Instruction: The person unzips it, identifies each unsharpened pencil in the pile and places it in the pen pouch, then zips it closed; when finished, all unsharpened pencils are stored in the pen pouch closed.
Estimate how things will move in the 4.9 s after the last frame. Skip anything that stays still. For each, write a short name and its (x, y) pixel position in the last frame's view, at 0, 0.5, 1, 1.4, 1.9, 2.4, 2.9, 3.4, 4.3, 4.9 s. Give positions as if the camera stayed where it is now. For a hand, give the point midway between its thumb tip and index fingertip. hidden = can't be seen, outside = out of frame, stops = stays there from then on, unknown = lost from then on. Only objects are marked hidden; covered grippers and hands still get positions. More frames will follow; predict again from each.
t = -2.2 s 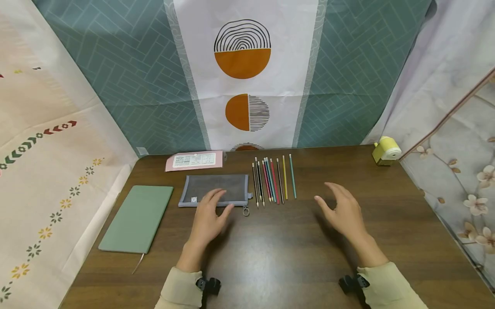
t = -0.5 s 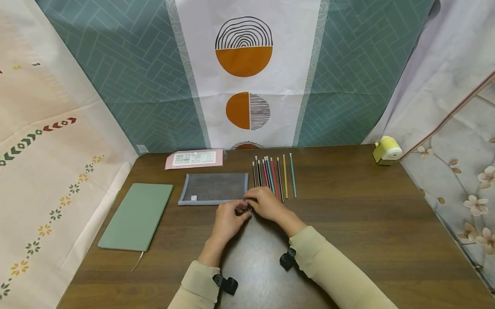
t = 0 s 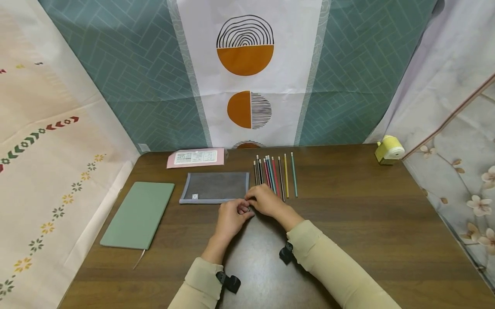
left hand: (248, 210) (235, 206) (220, 204) (198, 202) (179, 197) (169, 197) (165, 195) (168, 195) (189, 203) (202, 212)
right hand: (243, 202) (242, 202) (243, 202) (243, 202) (243, 202) (243, 202) (242, 202) (243, 203) (241, 202) (242, 190)

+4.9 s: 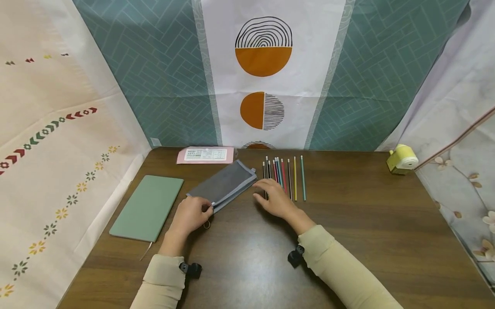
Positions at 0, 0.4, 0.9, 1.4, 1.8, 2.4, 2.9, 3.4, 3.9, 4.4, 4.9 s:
gray mesh pen pouch: (223, 186) (229, 191) (226, 193) (232, 192) (232, 192) (233, 188) stops
left hand: (209, 209) (222, 217) (232, 216) (234, 209) (232, 206) (232, 202) stops
right hand: (251, 190) (257, 188) (270, 185) (289, 179) (299, 178) (308, 179) (303, 181) (302, 182) (305, 187) (308, 184) (299, 184)

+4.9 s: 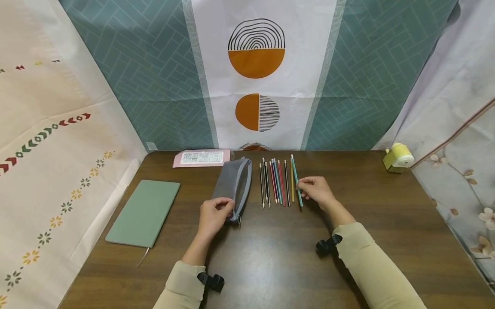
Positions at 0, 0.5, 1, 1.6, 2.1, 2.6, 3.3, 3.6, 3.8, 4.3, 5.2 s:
teal unsharpened pencil: (297, 181) (288, 186) (270, 191) (256, 190) (250, 189) (246, 189) (222, 186) stops
right hand: (296, 185) (286, 188) (268, 193) (253, 193) (246, 190) (242, 189) (242, 189) (246, 188) (251, 187) (270, 182) (294, 180)

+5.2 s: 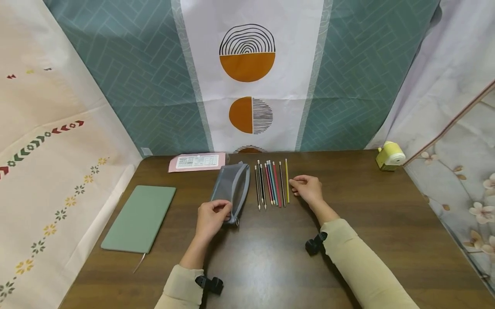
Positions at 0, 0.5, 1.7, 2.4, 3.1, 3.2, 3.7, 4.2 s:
yellow unsharpened pencil: (288, 181) (288, 181) (293, 180) (297, 178) (291, 182) (289, 183) (280, 186) (266, 190)
right hand: (289, 181) (287, 185) (293, 186) (294, 178) (287, 180) (285, 180) (276, 183) (262, 187)

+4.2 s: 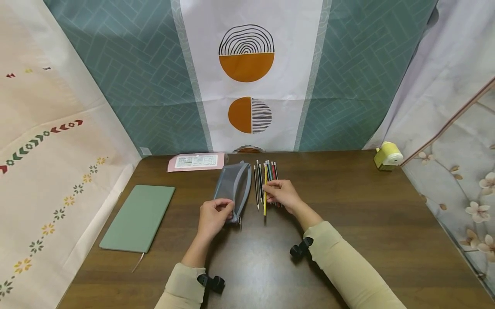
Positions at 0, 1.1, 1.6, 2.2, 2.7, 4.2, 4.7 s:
yellow unsharpened pencil: (265, 190) (246, 192) (243, 192) hidden hidden hidden hidden
black unsharpened pencil: (276, 173) (276, 173) (276, 173) (276, 173) (276, 173) (284, 182) (287, 184)
right hand: (260, 187) (241, 189) (238, 191) (246, 185) (280, 179) (282, 181) (286, 182)

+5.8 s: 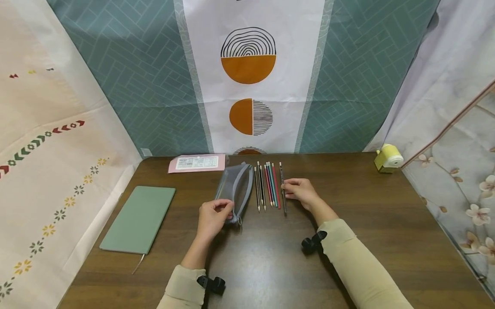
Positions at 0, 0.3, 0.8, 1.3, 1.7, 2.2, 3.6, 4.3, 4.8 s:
black unsharpened pencil: (283, 190) (277, 190) (268, 193) (259, 195) (253, 192) (249, 192) hidden hidden hidden
right hand: (281, 185) (275, 186) (264, 188) (255, 190) (249, 189) (244, 189) (241, 189) (253, 182) (273, 180)

